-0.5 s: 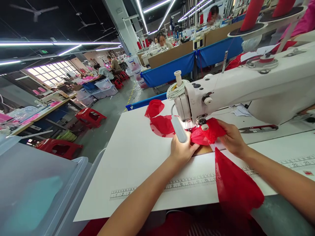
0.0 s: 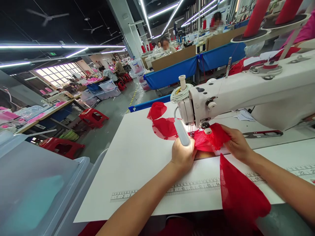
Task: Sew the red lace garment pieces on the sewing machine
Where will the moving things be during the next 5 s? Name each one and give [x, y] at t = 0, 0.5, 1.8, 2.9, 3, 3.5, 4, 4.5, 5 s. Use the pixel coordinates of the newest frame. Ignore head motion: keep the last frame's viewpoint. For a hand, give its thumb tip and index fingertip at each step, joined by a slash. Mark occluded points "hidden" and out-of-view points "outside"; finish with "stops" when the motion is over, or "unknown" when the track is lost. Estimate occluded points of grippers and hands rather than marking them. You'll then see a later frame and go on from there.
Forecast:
red lace garment piece: [210, 139] [208, 155] [207, 153] [207, 153] [207, 154] [206, 153] [204, 152] [204, 152] [201, 139]
left hand: [191, 147]/[191, 151] [192, 146]/[193, 149] [205, 162]/[195, 147] [208, 168]/[197, 146] [209, 168]/[197, 146] [208, 167]/[195, 145] [206, 162]/[196, 147] [183, 154]/[191, 158] [189, 143]/[185, 148]
right hand: [213, 135]/[210, 136] [214, 149]/[204, 150] [214, 145]/[213, 151] [208, 143]/[212, 150] [208, 144]/[212, 151] [208, 143]/[210, 149] [208, 144]/[207, 148] [208, 149]/[204, 152] [204, 138]/[206, 147]

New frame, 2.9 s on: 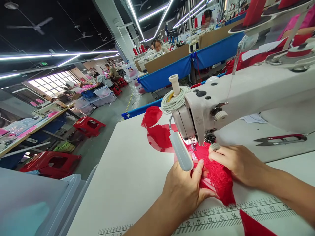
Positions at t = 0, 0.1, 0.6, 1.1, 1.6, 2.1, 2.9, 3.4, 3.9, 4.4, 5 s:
red lace garment piece: [216, 172] [215, 172] [214, 171] [212, 169] [212, 170] [206, 154] [211, 169] [212, 168] [210, 167] [209, 164] [209, 161]
left hand: [220, 195]/[201, 161] [220, 195]/[201, 161] [219, 194]/[199, 160] [215, 186]/[201, 163] [185, 173]/[195, 178] [191, 158]/[186, 167] [190, 165]/[194, 172] [195, 175]/[201, 167] [231, 214]/[201, 171] [223, 203]/[198, 160] [224, 201]/[200, 159]
right hand: [216, 158]/[221, 167] [215, 158]/[221, 167] [215, 157]/[218, 164] [215, 158]/[214, 163] [216, 166]/[211, 170] [211, 155]/[214, 163] [222, 162]/[207, 166] [228, 162]/[220, 172] [228, 162]/[219, 169] [230, 158]/[219, 164] [229, 155]/[221, 161]

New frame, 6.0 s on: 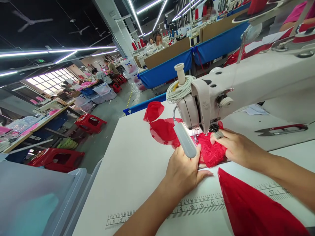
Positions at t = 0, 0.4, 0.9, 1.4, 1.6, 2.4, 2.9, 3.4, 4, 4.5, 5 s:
red lace garment piece: [210, 149] [211, 149] [206, 143] [206, 142] [207, 145] [206, 144] [208, 143] [208, 143] [207, 149] stops
red mesh fabric piece: [251, 207] [251, 207] [251, 207] [251, 203] [248, 207] [246, 204] [243, 202] [245, 202] [242, 202] stops
left hand: [215, 172]/[200, 146] [197, 161]/[202, 172] [193, 151]/[198, 156] [199, 150]/[200, 156] [193, 149]/[196, 159] [197, 159]/[193, 162] [197, 149]/[194, 161] [191, 154]/[193, 163] [191, 159]/[194, 168] [212, 172]/[206, 167] [226, 188]/[207, 158]
right hand: [230, 145]/[213, 147] [229, 151]/[208, 145] [213, 150]/[211, 154] [209, 148]/[211, 152] [213, 152]/[203, 150] [210, 149]/[223, 160] [218, 149]/[209, 144] [211, 150]/[210, 155] [217, 157]/[210, 157] [226, 150]/[219, 158] [227, 149]/[219, 156]

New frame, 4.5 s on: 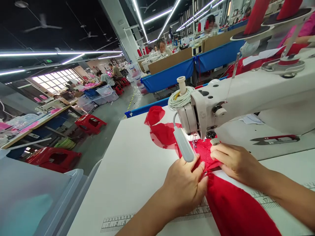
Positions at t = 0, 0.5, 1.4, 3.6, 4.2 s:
red lace garment piece: [206, 155] [205, 154] [203, 151] [201, 144] [200, 145]
red mesh fabric piece: [236, 208] [236, 208] [236, 208] [235, 205] [233, 203]
left hand: [208, 177]/[203, 172] [220, 192]/[204, 163] [223, 191]/[201, 159] unknown
right hand: [223, 156]/[215, 164] [223, 155]/[216, 162] [220, 152]/[215, 157] [204, 151]/[202, 154] [216, 147]/[210, 152]

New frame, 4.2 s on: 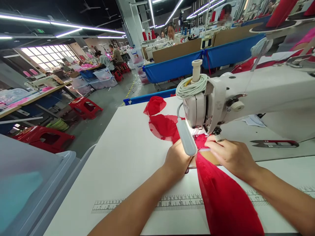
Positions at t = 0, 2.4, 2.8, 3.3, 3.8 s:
red lace garment piece: [200, 141] [197, 139] [197, 139] [191, 133] [170, 138]
red mesh fabric piece: [226, 198] [225, 194] [224, 194] [213, 177] [210, 170]
sheer-edged red garment piece: [163, 127] [163, 127] [163, 127] [163, 127] [144, 135]
left hand: [193, 148]/[193, 156] [217, 180]/[198, 148] [216, 177]/[197, 147] [188, 147]/[186, 141] [151, 145]/[148, 145]
right hand: [216, 144]/[208, 148] [212, 146]/[208, 153] [213, 145]/[207, 151] [214, 144]/[205, 147] [215, 143]/[201, 140]

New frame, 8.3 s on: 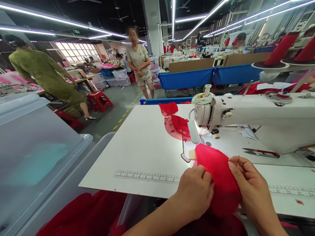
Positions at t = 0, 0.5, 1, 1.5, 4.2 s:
red mesh fabric piece: [219, 177] [211, 176] [215, 170] [217, 181] [208, 177]
left hand: [210, 181]/[211, 182] [211, 166]/[214, 179] [203, 167]/[206, 160] [204, 160]/[205, 166] [196, 159]/[203, 158]
right hand: [229, 161]/[229, 162] [220, 175]/[216, 172] [224, 159]/[216, 161] [224, 172]/[219, 170] unknown

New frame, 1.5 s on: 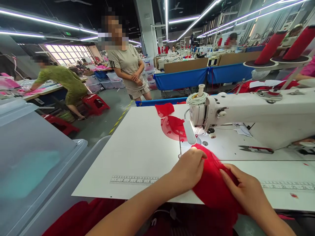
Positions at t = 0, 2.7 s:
red mesh fabric piece: [215, 180] [205, 177]
left hand: [200, 160]/[202, 166] [193, 160]/[200, 158]

